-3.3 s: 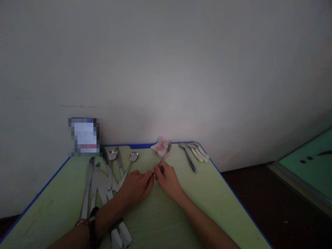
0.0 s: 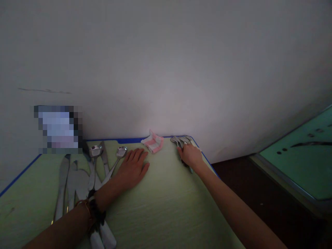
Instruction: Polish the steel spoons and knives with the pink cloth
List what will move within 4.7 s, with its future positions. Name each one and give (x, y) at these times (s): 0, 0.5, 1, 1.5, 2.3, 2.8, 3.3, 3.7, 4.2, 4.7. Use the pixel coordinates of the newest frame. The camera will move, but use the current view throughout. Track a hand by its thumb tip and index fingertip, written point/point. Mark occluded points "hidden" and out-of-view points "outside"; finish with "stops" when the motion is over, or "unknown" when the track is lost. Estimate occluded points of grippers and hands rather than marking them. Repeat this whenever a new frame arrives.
square-tipped steel spoon: (114, 167) (114, 167) (114, 167) (114, 167) (123, 164) (119, 171) (117, 174) (124, 168) (136, 156) (136, 152)
pink and white cloth: (153, 142) (153, 142) (153, 142) (153, 142) (153, 142) (153, 142) (153, 142) (153, 142) (155, 138) (152, 135)
left hand: (148, 162)/(148, 154) (148, 163)/(148, 154) (145, 164)/(147, 153) (89, 157)/(88, 157) (77, 181)/(71, 178) (78, 183)/(79, 174) (83, 181)/(91, 159) (123, 168)/(122, 161) (133, 161)/(132, 171) (133, 162)/(135, 164)
right hand: (179, 147)/(183, 149) (180, 149)/(182, 147) (168, 149)/(168, 143) (118, 168)/(117, 157) (106, 186)/(106, 179) (106, 190)/(99, 183) (125, 164)/(126, 155) (135, 154)/(132, 151) (152, 144)/(153, 138) (155, 138)/(151, 143)

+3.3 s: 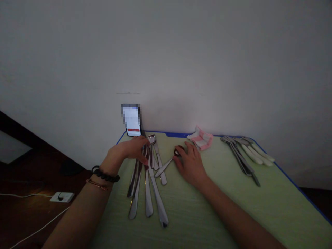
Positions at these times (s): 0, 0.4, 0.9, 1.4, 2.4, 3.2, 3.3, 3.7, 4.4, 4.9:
square-tipped steel spoon: (167, 164) (173, 160) (184, 151) (183, 147) (188, 150) (188, 150) (187, 150) (187, 149) (184, 153) (186, 152)
pink and white cloth: (200, 139) (200, 139) (203, 136) (201, 132) (204, 135) (200, 135) (201, 135) (201, 135) (194, 140) (196, 140)
left hand: (146, 162)/(150, 147) (174, 159)/(172, 152) (184, 154)/(182, 164) (183, 155)/(184, 158) (186, 156)/(188, 156) stops
right hand: (175, 156)/(176, 148) (184, 149)/(181, 146) (201, 142)/(201, 135) (205, 135)/(200, 140) (209, 135)/(205, 131) (209, 131)/(200, 131) (213, 130)/(201, 130) (214, 132)/(204, 130) (192, 144)/(197, 133) (198, 137)/(193, 140)

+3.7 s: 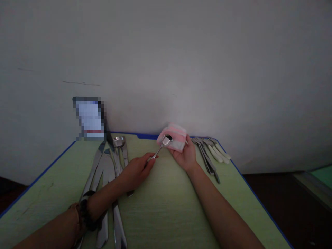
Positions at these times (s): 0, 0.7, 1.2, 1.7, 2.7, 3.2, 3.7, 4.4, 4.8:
pink and white cloth: (173, 136) (165, 142) (167, 142) (173, 139) (168, 139) (170, 138) (171, 138) (174, 136) (169, 136)
left hand: (154, 159)/(157, 158) (154, 162)/(158, 158) (154, 162)/(158, 159) (155, 161)/(158, 159) (156, 162)/(160, 163) (155, 161)/(157, 166) (155, 159)/(156, 165) (153, 154)/(154, 161) (154, 156)/(156, 160)
right hand: (184, 133)/(175, 131) (163, 146)/(169, 135) (169, 139)/(164, 142) (175, 132)/(167, 135) (180, 132)/(170, 131) (185, 131)/(173, 130) (186, 131)/(173, 131) (188, 131)/(177, 127) (168, 140)/(167, 136)

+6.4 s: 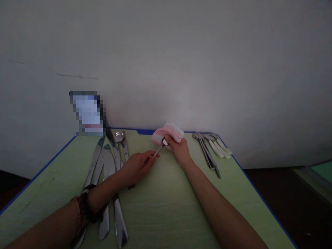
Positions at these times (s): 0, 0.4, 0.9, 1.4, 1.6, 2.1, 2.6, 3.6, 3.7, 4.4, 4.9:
left hand: (155, 156)/(158, 158) (156, 156)/(159, 158) (158, 162)/(156, 166) (158, 163)/(152, 169) stops

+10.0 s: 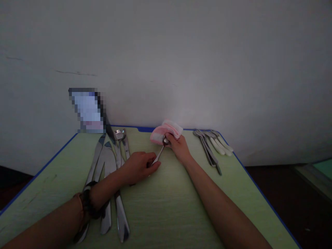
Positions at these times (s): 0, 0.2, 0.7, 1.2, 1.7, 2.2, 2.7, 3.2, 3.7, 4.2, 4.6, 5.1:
square-tipped steel spoon: (160, 152) (160, 152) (160, 152) (159, 153) (159, 153) (160, 152) (159, 153) (160, 152) (160, 146) stops
left hand: (159, 162)/(149, 167) (159, 162)/(150, 167) (159, 162)/(149, 168) (159, 163)/(149, 167) (159, 162)/(149, 168) (159, 163)/(149, 167) (159, 163)/(149, 167) (159, 161)/(151, 166) (156, 155)/(159, 153) (157, 155)/(160, 148) (155, 153)/(159, 141) (155, 154)/(159, 143)
right hand: (166, 134)/(164, 134) (166, 133)/(164, 133) (167, 133)/(165, 135) (166, 133)/(164, 135) (165, 134)/(163, 135) (167, 133)/(164, 134) (164, 135)/(162, 134) (168, 130)/(163, 133) (165, 134)/(162, 133) (172, 128)/(163, 134) (185, 123)/(170, 122) (176, 125)/(165, 128)

